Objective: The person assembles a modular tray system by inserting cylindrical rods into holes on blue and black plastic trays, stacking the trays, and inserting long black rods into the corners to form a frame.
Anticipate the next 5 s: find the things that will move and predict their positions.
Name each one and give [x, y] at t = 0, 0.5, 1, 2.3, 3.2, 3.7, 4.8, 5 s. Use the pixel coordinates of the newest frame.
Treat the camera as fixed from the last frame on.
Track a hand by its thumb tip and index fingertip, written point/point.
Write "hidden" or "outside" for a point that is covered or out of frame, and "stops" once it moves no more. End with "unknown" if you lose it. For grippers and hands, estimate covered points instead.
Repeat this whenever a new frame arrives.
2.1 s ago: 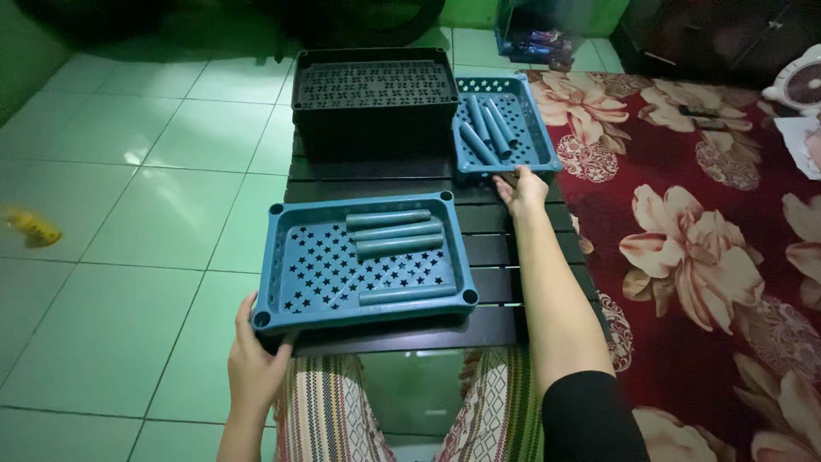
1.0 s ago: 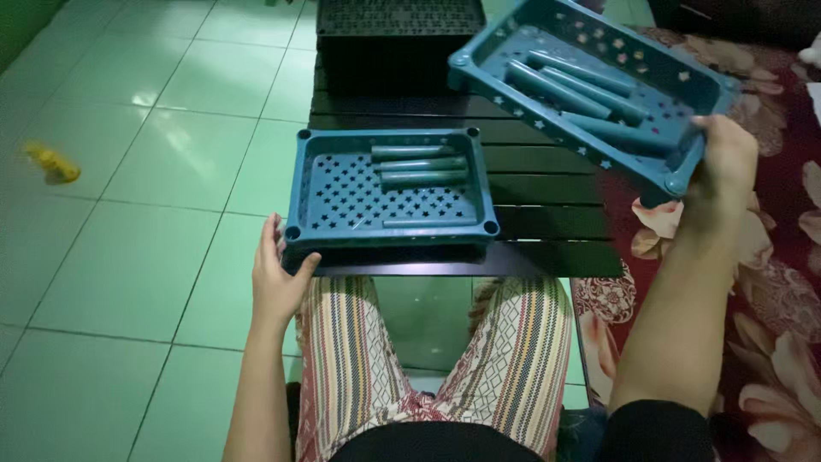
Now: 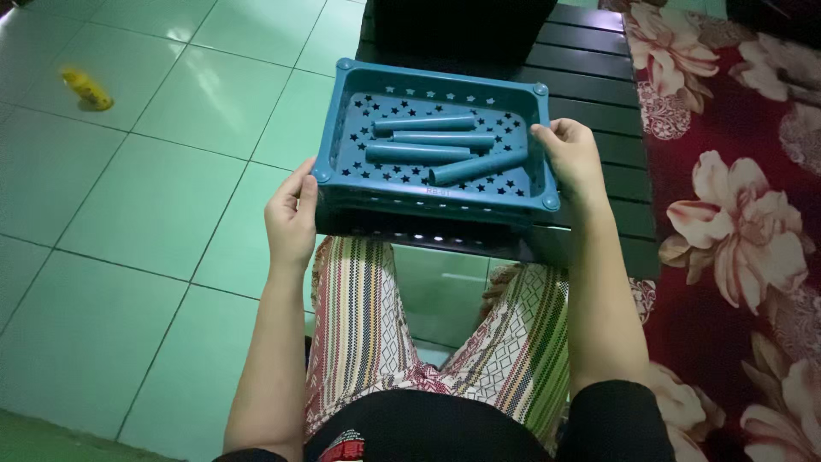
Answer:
blue plastic tray with capped corners: [436, 141] [437, 141] [437, 146] [430, 152] [421, 104] stops
black perforated plastic tray: outside outside outside outside outside outside [446, 9] [445, 3]
black perforated tray holding long rods: [455, 38] [455, 38] [455, 38] [455, 38] [455, 38] [436, 31] [435, 60] [435, 60]
left hand: [309, 176]/[315, 158] [310, 176]/[315, 156] [316, 180]/[320, 161] [308, 211]/[306, 178] [293, 75]/[315, 72] [340, 37]/[355, 36] [333, 34]/[333, 28] [346, 15]/[354, 12]
right hand: [536, 129]/[537, 136] [536, 125]/[536, 134] [533, 132]/[540, 139] [542, 189]/[530, 175] [565, 78]/[552, 77] [529, 55]/[524, 47] [571, 41]/[560, 42] [536, 48]/[529, 31]

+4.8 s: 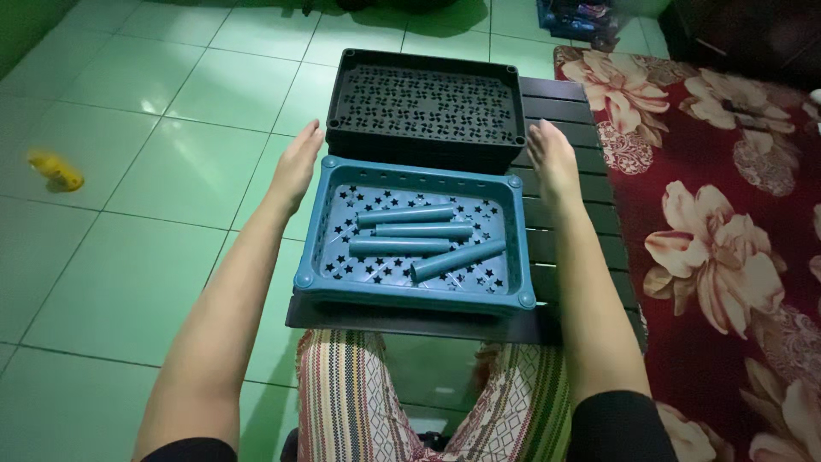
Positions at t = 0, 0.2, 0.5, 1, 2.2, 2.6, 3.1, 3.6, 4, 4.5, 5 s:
left hand: [316, 134]/[315, 122] [330, 121]/[336, 112] [326, 123]/[335, 113] [322, 124]/[336, 116] [296, 151]/[337, 144] [303, 154]/[337, 146] [314, 154]/[332, 141] [329, 166]/[331, 148] [326, 173]/[328, 167] stops
right hand: [549, 126]/[537, 123] [517, 133]/[508, 117] [515, 136]/[503, 114] [513, 136]/[502, 115] [526, 158]/[498, 145] [526, 156]/[500, 148] [523, 163]/[506, 147] [494, 191]/[500, 154] [502, 171]/[494, 177] [506, 164]/[493, 172] [500, 168]/[493, 174]

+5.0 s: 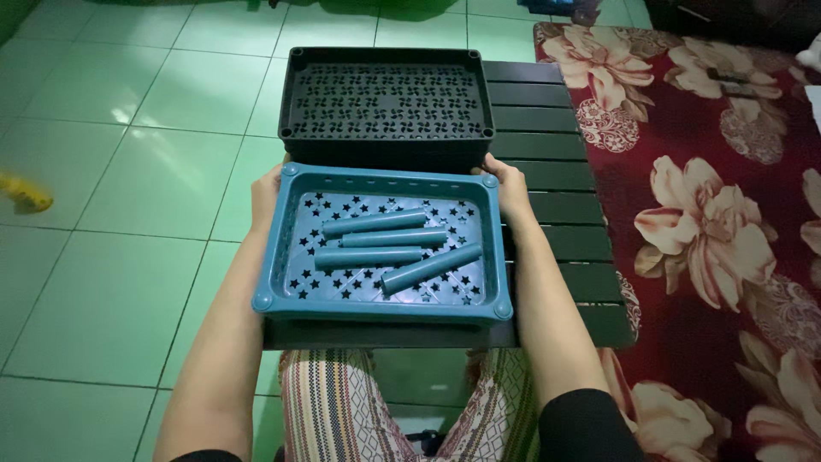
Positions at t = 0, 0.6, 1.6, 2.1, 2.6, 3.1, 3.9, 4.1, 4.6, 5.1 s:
blue plastic tray with capped corners: [384, 244] [384, 244] [377, 250] [373, 257] [375, 259] [355, 224] stops
black perforated plastic tray: [386, 99] [366, 96] stops
left hand: [299, 178]/[299, 171] [283, 165]/[272, 126] [242, 272]/[264, 233] [260, 288]/[264, 248] [260, 291]/[268, 251] [269, 274]/[223, 239] [322, 143]/[290, 85] [326, 135]/[294, 81] [338, 140]/[301, 74] [349, 95]/[282, 22]
right hand: [479, 163]/[474, 169] [519, 158]/[518, 127] [522, 275]/[524, 242] [484, 276]/[494, 242] [488, 279]/[495, 245] [501, 264]/[514, 234] [425, 152]/[454, 100] [421, 143]/[453, 93] [430, 147]/[460, 97] [429, 102]/[467, 44]

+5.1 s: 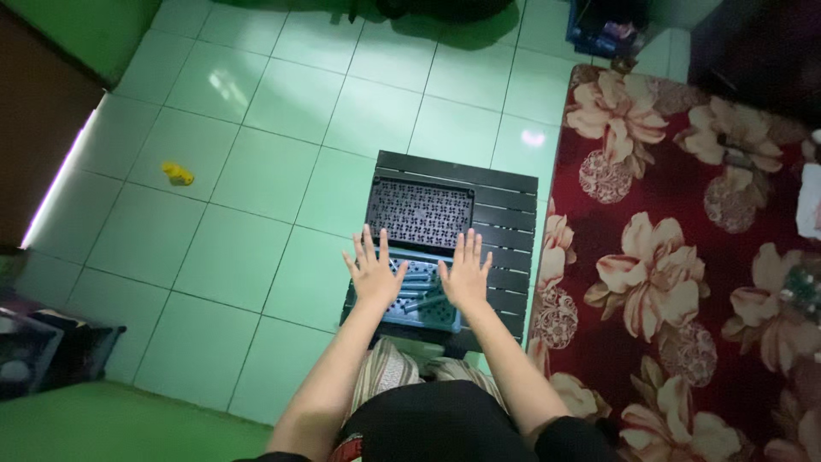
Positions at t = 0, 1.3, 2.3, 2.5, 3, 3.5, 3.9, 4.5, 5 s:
blue plastic tray with capped corners: [417, 293] [417, 293] [417, 293] [417, 293] [417, 293] [417, 293] [417, 293] [412, 270] [402, 285]
black perforated plastic tray: [419, 214] [419, 214] [419, 214] [419, 214] [419, 214] [419, 214] [419, 214] [422, 194] [423, 198]
left hand: [406, 261]/[381, 228] [417, 271]/[389, 240] [419, 251]/[387, 223] [444, 248]/[408, 225] [485, 274]/[442, 262] [478, 273]/[437, 266] [452, 288]/[443, 313] [455, 291]/[448, 286] [460, 281]/[456, 280]
right hand: [441, 262]/[464, 233] [439, 274]/[448, 247] [448, 271]/[450, 245] [457, 260]/[455, 231] [486, 270]/[474, 239] [471, 264]/[460, 233] [464, 221]/[468, 199] [463, 201]/[462, 208] [465, 200]/[464, 208]

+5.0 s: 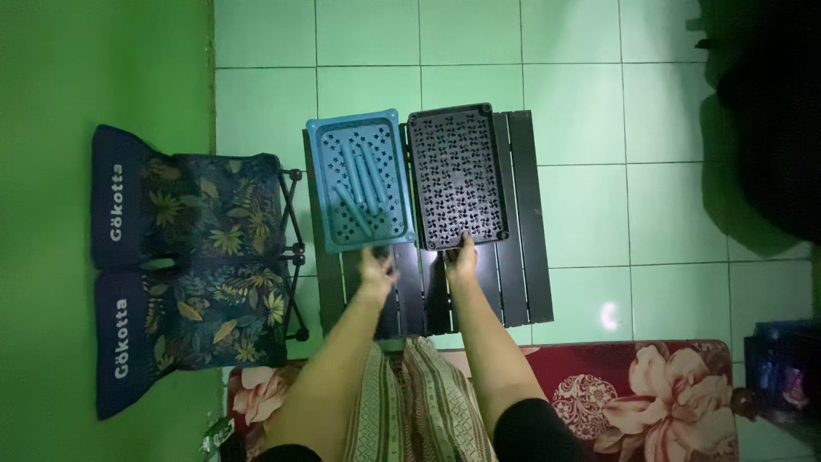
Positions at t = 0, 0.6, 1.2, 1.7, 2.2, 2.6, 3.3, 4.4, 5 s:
black perforated plastic tray: [457, 176] [465, 179] [488, 244] [504, 241] [488, 273] [423, 308] [345, 303] [345, 319] [356, 313]
black perforated tray holding long rods: hidden hidden [462, 251] [469, 250] [462, 266] [429, 287] [375, 289] [378, 273] [378, 273]
left hand: [369, 243]/[375, 239] [441, 245]/[424, 234] [452, 272]/[410, 254] [433, 205]/[422, 194] [407, 261]/[400, 252] [373, 311]/[357, 297] [308, 314]/[307, 306] [304, 316]/[296, 304] [298, 309]/[304, 298]
right hand: [467, 228]/[459, 230] [470, 234]/[458, 231] [511, 287]/[522, 276] [504, 300]/[509, 287] [522, 293]/[519, 288] [490, 299]/[485, 296] [427, 283]/[424, 282] [439, 294]/[444, 281] [457, 305]/[451, 297]

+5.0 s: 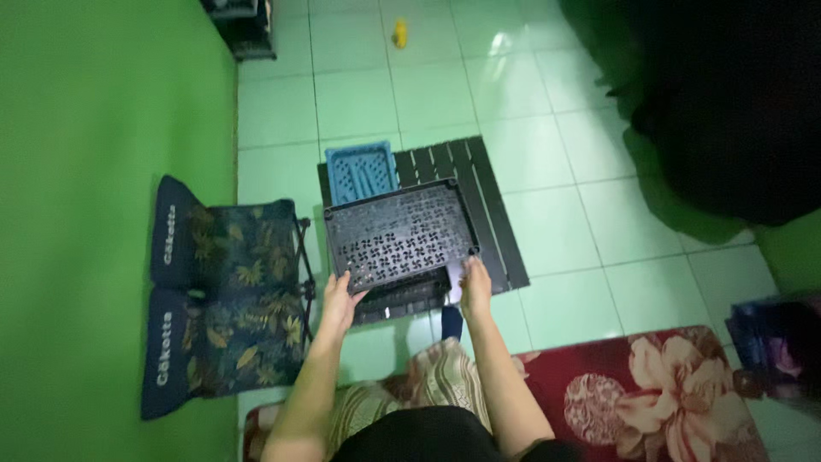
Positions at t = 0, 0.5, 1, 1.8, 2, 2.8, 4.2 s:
black perforated plastic tray: [402, 236] [452, 172] [483, 154] [463, 164] stops
left hand: [345, 272]/[348, 266] [397, 199]/[399, 193] [410, 205]/[376, 196] [403, 226]/[367, 220] [406, 225]/[368, 219] [369, 275]/[352, 255] [343, 295]/[327, 273]
right hand: [473, 256]/[466, 255] [516, 194]/[509, 189] [526, 170]/[531, 169] [501, 177]/[506, 175] [497, 178]/[501, 176] [440, 277]/[441, 261] [398, 292]/[398, 278]

